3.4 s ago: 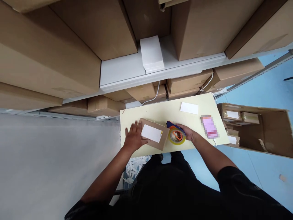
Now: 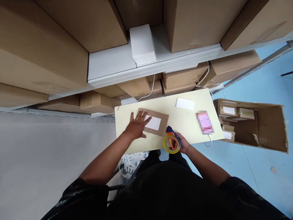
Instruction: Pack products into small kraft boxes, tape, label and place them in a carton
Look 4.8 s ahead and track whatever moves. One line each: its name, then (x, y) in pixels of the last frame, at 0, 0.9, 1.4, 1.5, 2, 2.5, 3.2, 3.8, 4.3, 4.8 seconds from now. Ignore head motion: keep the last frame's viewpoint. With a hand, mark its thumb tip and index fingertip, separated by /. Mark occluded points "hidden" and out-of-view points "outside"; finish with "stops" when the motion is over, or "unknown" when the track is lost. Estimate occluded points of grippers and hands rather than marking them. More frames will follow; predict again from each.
small kraft box: (152, 122) (156, 118) (153, 116) (148, 114) (149, 114) (150, 113) (150, 114) (151, 122) (151, 132) (149, 126)
orange and blue tape dispenser: (172, 141) (179, 120) (182, 128) (183, 141) (163, 147) (160, 150) (183, 127) (185, 131) stops
left hand: (147, 136)/(152, 119) (147, 135)/(155, 120) (150, 132)/(152, 118) (151, 130)/(148, 113) (160, 128)/(150, 113) (161, 126)/(151, 113) (152, 124)/(150, 117) (141, 114)/(139, 114) (135, 122)/(137, 129) (134, 135)/(134, 131)
right hand: (174, 133)/(169, 137) (179, 111)/(175, 116) (183, 119)/(179, 123) (183, 132)/(179, 136) (164, 135)/(160, 139) (149, 137)/(152, 139) (181, 133)/(183, 133) (161, 132)/(162, 133) (162, 120)/(163, 125) (163, 128)/(165, 123)

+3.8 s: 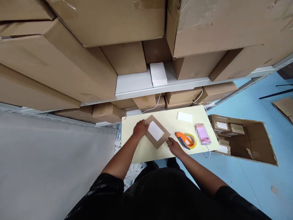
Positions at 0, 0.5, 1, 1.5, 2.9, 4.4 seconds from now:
small kraft box: (156, 131) (157, 140) (158, 132) (158, 133) (157, 135) (157, 137)
left hand: (149, 123)/(146, 124) (143, 130)/(144, 137) (143, 140)/(142, 137) (145, 146)/(144, 141) (158, 131)/(161, 129) (185, 116)/(184, 116)
right hand: (166, 140)/(166, 141) (167, 129)/(167, 134) (169, 135)/(169, 131) (168, 139)/(169, 135) (178, 143)/(177, 144) (198, 132)/(196, 133)

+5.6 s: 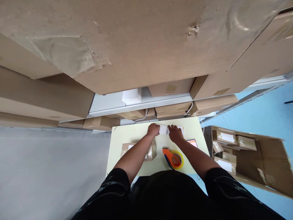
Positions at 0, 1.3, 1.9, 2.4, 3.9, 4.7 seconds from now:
white adhesive label: (164, 130) (83, 177) (86, 192) (96, 196) (117, 161) (128, 161)
left hand: (160, 126)/(160, 129) (70, 188)/(86, 178) (70, 204)/(86, 195) (95, 198)/(104, 192) unknown
right hand: (172, 132)/(169, 126) (92, 179)/(102, 169) (94, 194)/(106, 181) (101, 200)/(107, 189) (125, 165)/(127, 161) (136, 168)/(139, 164)

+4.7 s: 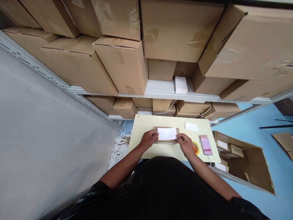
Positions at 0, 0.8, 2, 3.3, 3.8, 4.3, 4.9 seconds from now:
small kraft box: (167, 136) (166, 135) (199, 130) (279, 163) (279, 163) hidden hidden
white adhesive label: (167, 134) (165, 134) (200, 129) (278, 162) (279, 163) hidden hidden
left hand: (158, 133)/(158, 137) (158, 134)/(158, 132) (188, 127)/(186, 120) (276, 157)/(265, 156) (274, 150)/(265, 151) (242, 150)/(235, 150) (170, 167)/(169, 165)
right hand: (177, 137)/(176, 137) (174, 137)/(173, 135) (222, 138)/(217, 134) outside outside/(290, 167) unknown

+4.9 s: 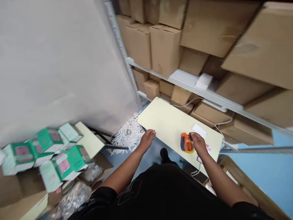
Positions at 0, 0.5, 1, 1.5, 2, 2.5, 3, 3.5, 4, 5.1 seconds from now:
green product box: (50, 176) (50, 176) (50, 176) (50, 176) (47, 177) (37, 183) (13, 197) outside (76, 159) (169, 102)
left hand: (155, 132)/(155, 133) (115, 134)/(117, 135) unknown
right hand: (191, 133)/(189, 134) (142, 114)/(143, 117) (94, 140)/(100, 140) (68, 159)/(75, 160) (71, 155)/(78, 156) (73, 160)/(79, 160) (62, 167)/(69, 166) (39, 168)/(42, 174) (106, 140)/(103, 142) (172, 110)/(174, 110)

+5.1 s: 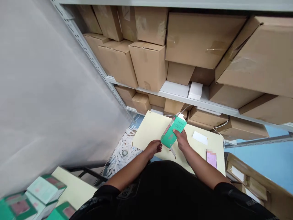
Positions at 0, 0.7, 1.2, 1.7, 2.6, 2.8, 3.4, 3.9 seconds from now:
green product box: (174, 131) (170, 126) (172, 129) (166, 136) (175, 137) (171, 146) stops
pink tumbler: hidden hidden hidden (161, 132) (168, 123) (167, 123) (176, 126) (178, 126)
left hand: (163, 142)/(162, 143) (163, 143)/(162, 140) (163, 145)/(159, 139) (159, 138)/(159, 127) (164, 125)/(163, 112) (160, 120)/(157, 109) (177, 127)/(176, 118) (182, 127)/(178, 116)
right hand: (174, 130)/(175, 128) (175, 130)/(176, 130) (176, 131)/(177, 131) (175, 133)/(168, 138) (174, 144)/(177, 133) (184, 143)/(186, 136) (182, 137)/(179, 131) (177, 137)/(179, 133)

